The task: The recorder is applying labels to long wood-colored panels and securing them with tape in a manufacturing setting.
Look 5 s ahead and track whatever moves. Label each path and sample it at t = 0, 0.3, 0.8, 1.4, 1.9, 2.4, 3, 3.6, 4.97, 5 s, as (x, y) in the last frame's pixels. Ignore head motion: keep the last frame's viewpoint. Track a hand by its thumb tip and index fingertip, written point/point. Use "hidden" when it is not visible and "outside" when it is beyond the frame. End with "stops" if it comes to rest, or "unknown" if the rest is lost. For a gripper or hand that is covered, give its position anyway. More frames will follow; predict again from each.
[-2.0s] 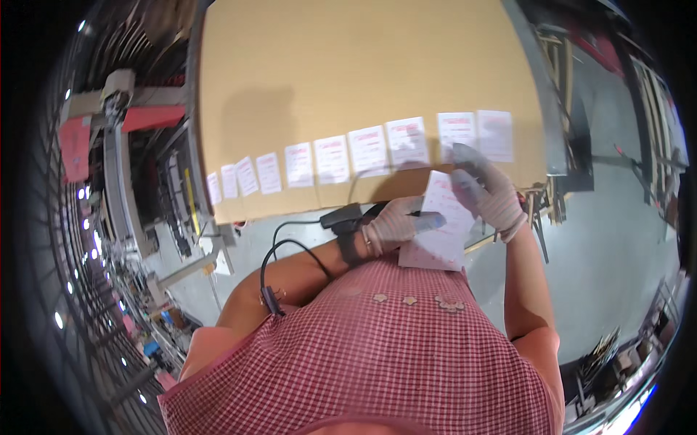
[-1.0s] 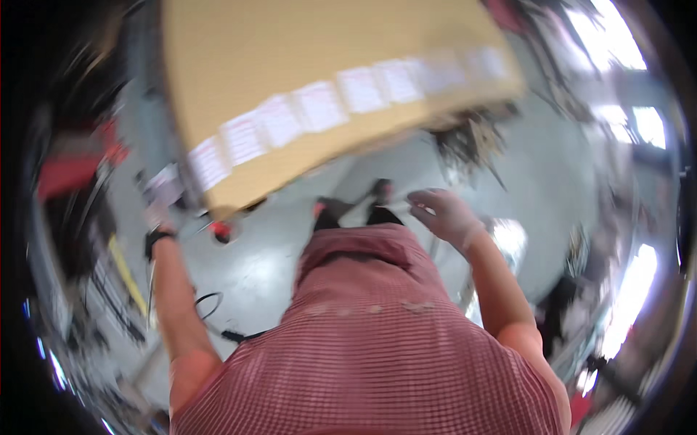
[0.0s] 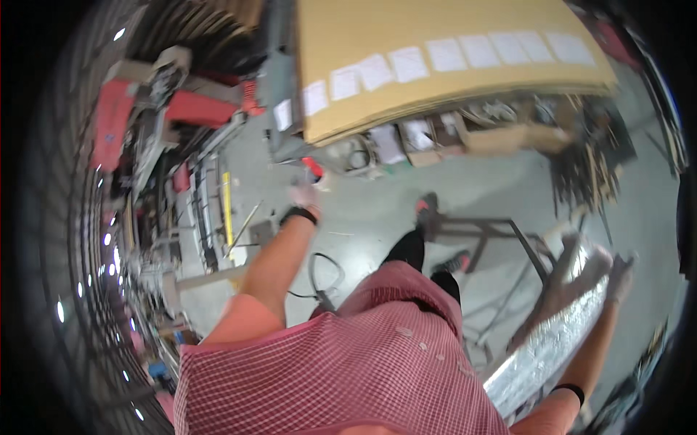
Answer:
roll of white tape: (623, 264) (606, 243) (496, 337) (451, 267) (366, 149) (371, 175) (382, 179) (320, 158) (324, 160) (337, 157)
labelled bundle of long wood-colored strips: (311, 60) (311, 60) (311, 60) (311, 60) (326, 67) (332, 86) (333, 117) (312, 113) (327, 113) (330, 113)
metal stand with foil-wrapped top: (548, 332) (547, 329) (431, 311) (334, 238) stops
left hand: (307, 174)/(308, 172) (463, 268)/(467, 259) (403, 266)/(414, 272) (340, 212)/(349, 212) (309, 105)/(323, 106) (326, 133)/(331, 133) (330, 166)/(343, 171) (300, 174)/(305, 174) (332, 178)/(335, 164) (333, 179)/(335, 164)
right hand: (621, 253)/(625, 251) (600, 236)/(601, 239) (500, 322)/(503, 322) (441, 260)/(456, 259) (355, 132)/(359, 139) (354, 161)/(371, 164) (363, 190)/(377, 178) (318, 187)/(322, 178) (318, 162)/(327, 152) (323, 153)/(333, 149)

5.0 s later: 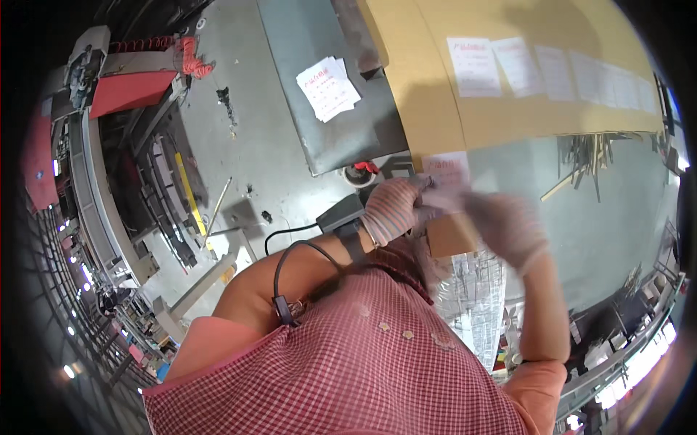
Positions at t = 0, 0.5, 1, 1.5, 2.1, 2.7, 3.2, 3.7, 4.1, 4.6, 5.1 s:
roll of white tape: (479, 207) (489, 204) (486, 210) (478, 178) (441, 189) (487, 212) (447, 223) (484, 178) (417, 189) (483, 169) (495, 249)
labelled bundle of long wood-colored strips: (429, 109) (432, 113) (437, 146) (437, 146) (434, 134) (440, 147) (445, 195) (445, 195) (441, 221) (450, 215) (441, 226)
left hand: (439, 213)/(431, 186) (421, 174)/(409, 169) (409, 228)/(408, 229) (422, 199)/(426, 190) (426, 195)/(423, 175) (431, 184)/(417, 179) (414, 243)/(409, 245) (421, 200)/(434, 182) (414, 196)/(408, 193) (434, 205)/(425, 172) (426, 250)/(433, 200)
right hand: (454, 197)/(457, 182) (475, 213)/(480, 190) (469, 226)/(465, 210) (452, 201)/(475, 161) (442, 212)/(428, 193) (476, 223)/(480, 200) (441, 244)/(442, 224) (475, 168)/(480, 158) (431, 204)/(444, 172) (469, 165)/(472, 162) (440, 267)/(461, 201)

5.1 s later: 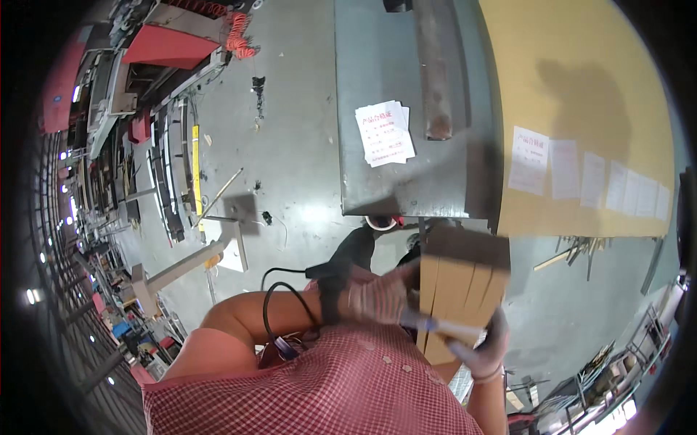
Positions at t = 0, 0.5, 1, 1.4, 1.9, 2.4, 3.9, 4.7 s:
roll of white tape: (495, 332) (481, 341) (494, 299) (518, 286) (514, 293) (515, 232) (521, 303) (445, 246)
labelled bundle of long wood-colored strips: (457, 304) (484, 241) (470, 189) (477, 118) (441, 103) stops
labelled bundle of long wood-colored strips: (525, 103) (525, 103) (525, 103) (525, 103) (525, 71) (523, 84) (524, 193) (520, 189)
left hand: (438, 322)/(456, 277) (488, 178)/(480, 152) (451, 169)/(450, 156) (461, 226)/(476, 206) (512, 181)/(499, 160) (506, 167)/(489, 160) (501, 323)/(496, 321) (445, 242)/(449, 245)
right hand: (445, 336)/(478, 283) (455, 348)/(476, 315) (467, 313)/(474, 295) (517, 285)/(525, 264) (502, 282)/(500, 274) (513, 210)/(513, 204) (528, 326)/(522, 301) (477, 278)/(520, 246)

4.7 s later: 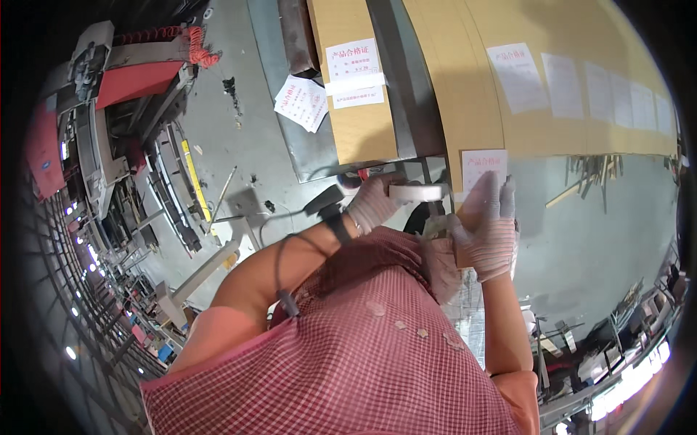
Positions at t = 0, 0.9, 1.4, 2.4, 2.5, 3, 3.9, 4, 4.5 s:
roll of white tape: (417, 192) (512, 205) (469, 257) (469, 207) (474, 209) (513, 196) (477, 207) (472, 208) (448, 216)
labelled bundle of long wood-colored strips: (466, 109) (466, 116) (470, 150) (470, 151) (468, 144) (473, 155) (485, 226) (485, 226) (483, 234)
left hand: (415, 187)/(422, 191) (451, 166)/(433, 143) (445, 277)/(442, 275) (462, 218)/(457, 195) (464, 218)/(458, 191) (456, 178)/(447, 164) (449, 197)/(460, 188) (454, 208)/(465, 194) (431, 215)/(435, 198)
right hand: (455, 220)/(496, 176) (505, 223)/(507, 200) (471, 282)/(464, 264) (459, 224)/(489, 175) (463, 226)/(472, 191) (511, 192)/(509, 180) (501, 181)/(497, 170) (502, 183)/(494, 174) (460, 216)/(492, 173)

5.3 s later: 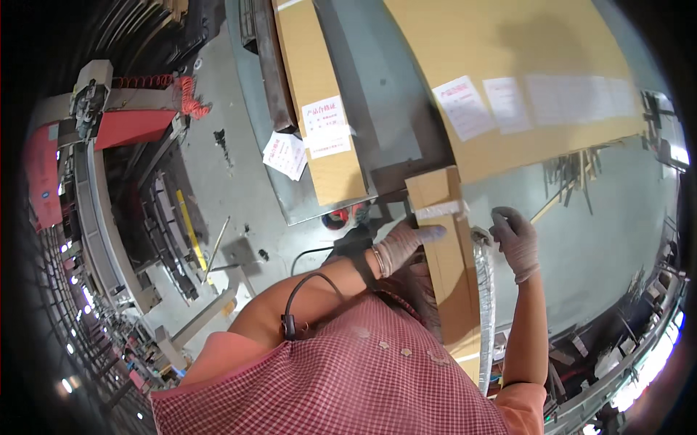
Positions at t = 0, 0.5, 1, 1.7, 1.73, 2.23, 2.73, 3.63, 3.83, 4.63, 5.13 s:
roll of white tape: (502, 226) (486, 219) (482, 234) (484, 231) (485, 231) (447, 256) (477, 202) (486, 199) (478, 208) (444, 219) (524, 244)
labelled bundle of long wood-colored strips: (450, 266) (450, 276) (447, 270) (449, 260) (450, 261) (447, 239) (447, 239) (454, 251) (452, 248) (311, 33) (291, 76)
scrap of white tape: (440, 210) (440, 210) (361, 83) hidden hidden hidden hidden hidden hidden hidden hidden
left hand: (440, 224)/(441, 212) (425, 217)/(407, 193) (366, 99)/(370, 98) (413, 287)/(419, 278) (409, 297)/(415, 286) (421, 281)/(418, 272) (426, 227)/(434, 217) (431, 226)/(418, 202) (443, 224)/(433, 203) (317, 52)/(286, 45) (401, 46)/(366, 6)
right hand: (491, 216)/(490, 210) (446, 238)/(469, 208) (447, 242)/(463, 222) (450, 242)/(464, 223) (450, 242)/(464, 222) (420, 316)/(417, 277) (456, 201)/(449, 192) (479, 198)/(476, 201) (468, 201)/(468, 197) (442, 216)/(445, 191) (504, 236)/(501, 231)

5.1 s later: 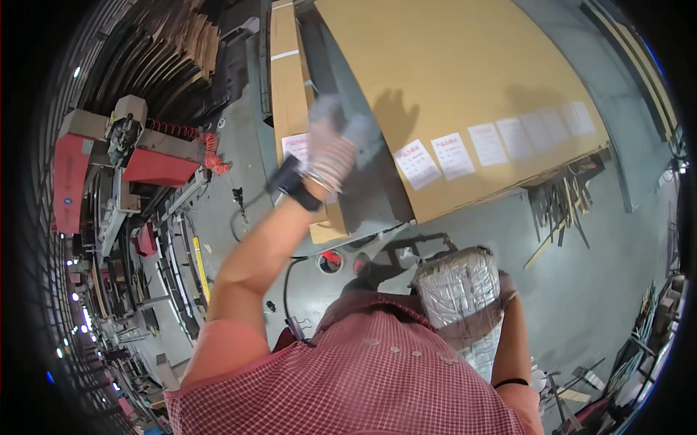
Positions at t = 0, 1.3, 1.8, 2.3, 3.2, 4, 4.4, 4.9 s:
roll of white tape: (504, 283) (471, 238) (472, 256) (472, 252) (471, 245) (462, 262) (469, 231) (394, 249)
labelled bundle of long wood-colored strips: (387, 103) (402, 156) (414, 187) (414, 187) (418, 185) (431, 211) (431, 211) (424, 202)
left hand: (363, 128)/(340, 101) (424, 220)/(426, 236) (433, 270)/(429, 266) (429, 255)/(432, 252) (434, 262)/(425, 245) (433, 294)/(428, 286) (422, 255)/(427, 247) (393, 247)/(397, 247)
right hand: (484, 278)/(482, 275) (462, 236)/(467, 228) (454, 277)/(450, 255) (459, 240)/(444, 239) (461, 251)/(456, 246) (451, 281)/(450, 270) (455, 236)/(449, 235) (427, 268)/(441, 229)

